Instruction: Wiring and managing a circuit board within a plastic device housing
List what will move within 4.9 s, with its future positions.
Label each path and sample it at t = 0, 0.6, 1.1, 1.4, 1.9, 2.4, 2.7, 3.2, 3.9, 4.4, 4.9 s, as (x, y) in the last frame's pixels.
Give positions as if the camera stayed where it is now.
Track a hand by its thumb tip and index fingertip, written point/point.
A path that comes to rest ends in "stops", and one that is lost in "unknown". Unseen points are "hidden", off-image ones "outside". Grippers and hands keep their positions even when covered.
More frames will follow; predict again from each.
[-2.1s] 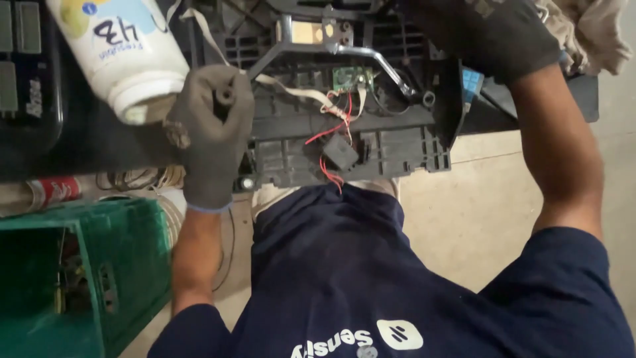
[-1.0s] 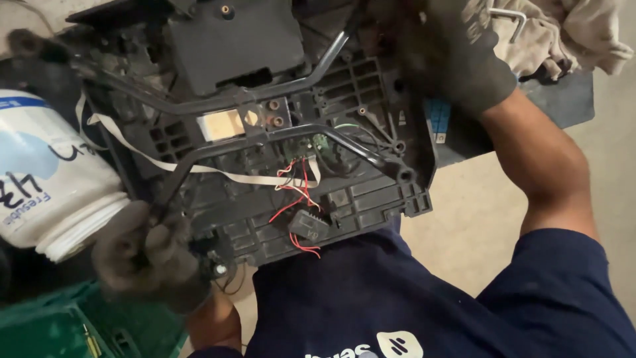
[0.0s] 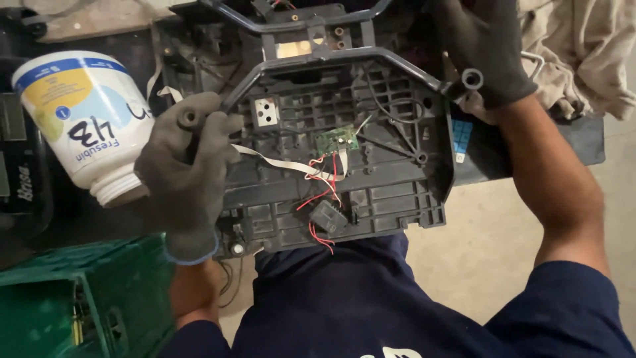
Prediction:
X-shaped metal support frame: (308, 47) (286, 52) (384, 86) stops
green circuit board: (338, 140) (338, 140) (338, 140) (338, 140) (320, 142) (300, 147) stops
white ribbon cable: (273, 161) (273, 161) (273, 161) (273, 161) (216, 167) (264, 173) (276, 184) (252, 175) (253, 227) (205, 188) (210, 164)
small black box with red wires: (329, 219) (329, 219) (329, 219) (329, 219) (329, 219) (329, 219) (317, 222) (312, 223) (267, 183) (267, 185) (274, 205)
left hand: (221, 110)/(223, 102) (223, 120)/(205, 90) (234, 161)/(189, 118) (266, 197)/(268, 193) (273, 181)/(276, 176) (262, 170)/(258, 167) (270, 182)/(270, 181) (243, 184)/(244, 174) (253, 222)/(260, 202) (266, 207)/(273, 184) (271, 211)/(273, 179)
right hand: outside/(449, 14) outside unknown

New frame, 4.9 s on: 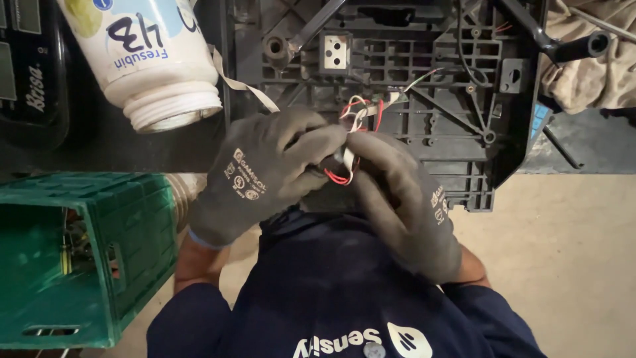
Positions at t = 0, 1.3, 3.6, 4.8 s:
white ribbon cable: (268, 104) (262, 109) (326, 164) (231, 158)
small black box with red wires: (336, 162) (348, 162) (460, 144) (352, 157)
left hand: (322, 169)/(337, 134) (332, 153)/(340, 164) (364, 180)/(354, 193) (359, 148)/(352, 152)
right hand: (358, 175)/(355, 139) (337, 206)/(355, 134) (451, 170)/(470, 123) (406, 189)/(443, 120)

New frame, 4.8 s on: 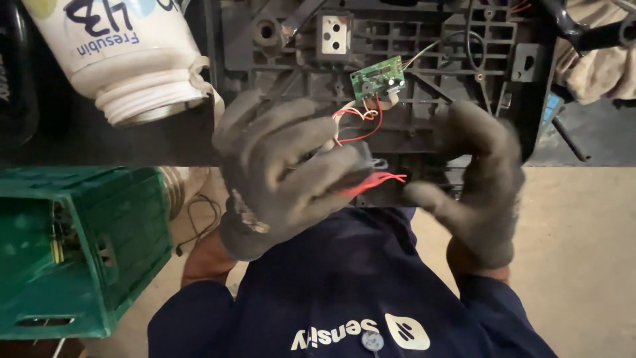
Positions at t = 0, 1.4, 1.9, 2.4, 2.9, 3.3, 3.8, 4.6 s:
green circuit board: (378, 78) (378, 78) (378, 78) hidden hidden hidden (403, 90) (393, 94)
small black box with red wires: (356, 159) (457, 123) (462, 114) (468, 136) (495, 69) (479, 78) (485, 80) (506, 45)
left hand: (363, 148)/(355, 152) (438, 145)/(459, 93) (446, 122)/(457, 67) (403, 90)/(397, 67) (395, 70)/(391, 67) (398, 45)/(398, 36) (402, 76)/(417, 66) (361, 125)/(362, 74)
right hand: (412, 189)/(454, 114) (466, 134)/(428, 96) (462, 131)/(447, 106) (481, 143)/(502, 116) (532, 76)/(527, 65) (466, 99)/(496, 46) (478, 113)/(497, 68) (494, 111)/(541, 54)

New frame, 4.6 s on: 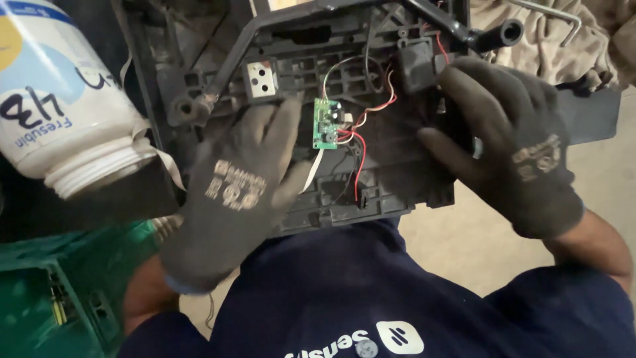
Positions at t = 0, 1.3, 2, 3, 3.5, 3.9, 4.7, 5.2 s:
green circuit board: (331, 123) (331, 123) (331, 123) (331, 123) (331, 125) (328, 109) (322, 96) (324, 101)
white ribbon cable: (310, 179) (278, 196) (274, 192) (283, 186) (303, 179) (313, 174) (304, 207) (330, 189)
small black box with red wires: (417, 66) (412, 71) (411, 58) (414, 53) stops
left hand: (303, 157)/(294, 111) (275, 204)/(269, 195) (262, 194)/(264, 186) (266, 172)/(257, 178) (289, 188)/(284, 187) (290, 183)/(292, 185) (342, 207)/(344, 206) (377, 196)/(381, 183)
right hand: (423, 124)/(447, 70) (412, 96)/(412, 25) (425, 79)/(413, 18) (404, 109)/(392, 42) (381, 111)/(363, 90) (400, 114)/(368, 89) (383, 120)/(358, 101) (358, 118)/(362, 113)

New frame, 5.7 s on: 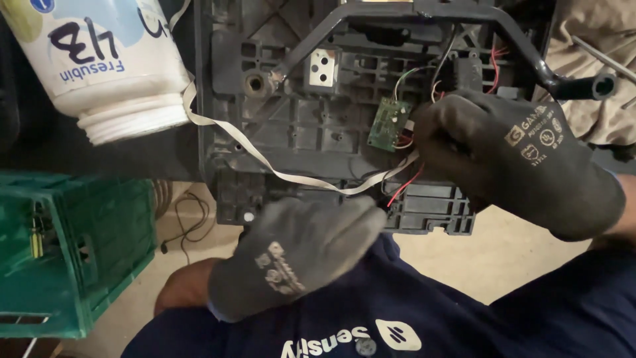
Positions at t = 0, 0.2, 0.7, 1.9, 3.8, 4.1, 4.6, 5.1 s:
green circuit board: (390, 124) (385, 121) (385, 110) (412, 89) (405, 112) (405, 112) (409, 133) (398, 142)
white ribbon cable: (318, 184) (298, 178) (348, 179) (386, 165) (365, 186) (359, 177) (385, 166) (385, 166)
left hand: (363, 223)/(375, 211) (339, 197)/(344, 182) (332, 167)/(338, 160) (364, 145)/(369, 167) (337, 203)/(343, 193) (350, 166)/(331, 179) (389, 106)/(412, 74) (392, 118)/(411, 83)
right hand: (424, 137)/(442, 142) (416, 143)/(435, 147) (418, 147)/(422, 100) (449, 76)/(479, 114) unknown

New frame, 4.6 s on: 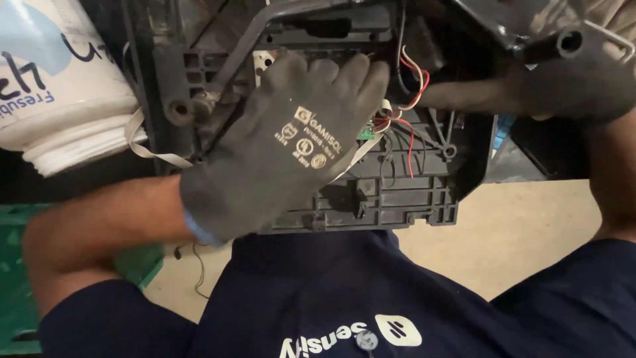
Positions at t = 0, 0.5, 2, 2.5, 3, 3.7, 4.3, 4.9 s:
green circuit board: (368, 129) (358, 139) (373, 165) (365, 149) (362, 144) (359, 140) (368, 155) (378, 147)
white ribbon cable: (353, 161) (353, 161) (353, 161) (353, 161) (336, 169) (214, 197) (263, 207) (240, 181)
small black box with red wires: (428, 45) (435, 52) hidden hidden (427, 66) stops
left hand: (344, 103)/(362, 68) (350, 115)/(362, 77) (366, 177)/(376, 132) (363, 183)/(384, 100) (320, 191)/(310, 181) (319, 164)/(303, 196) (355, 214)/(365, 221) (358, 215)/(345, 195)

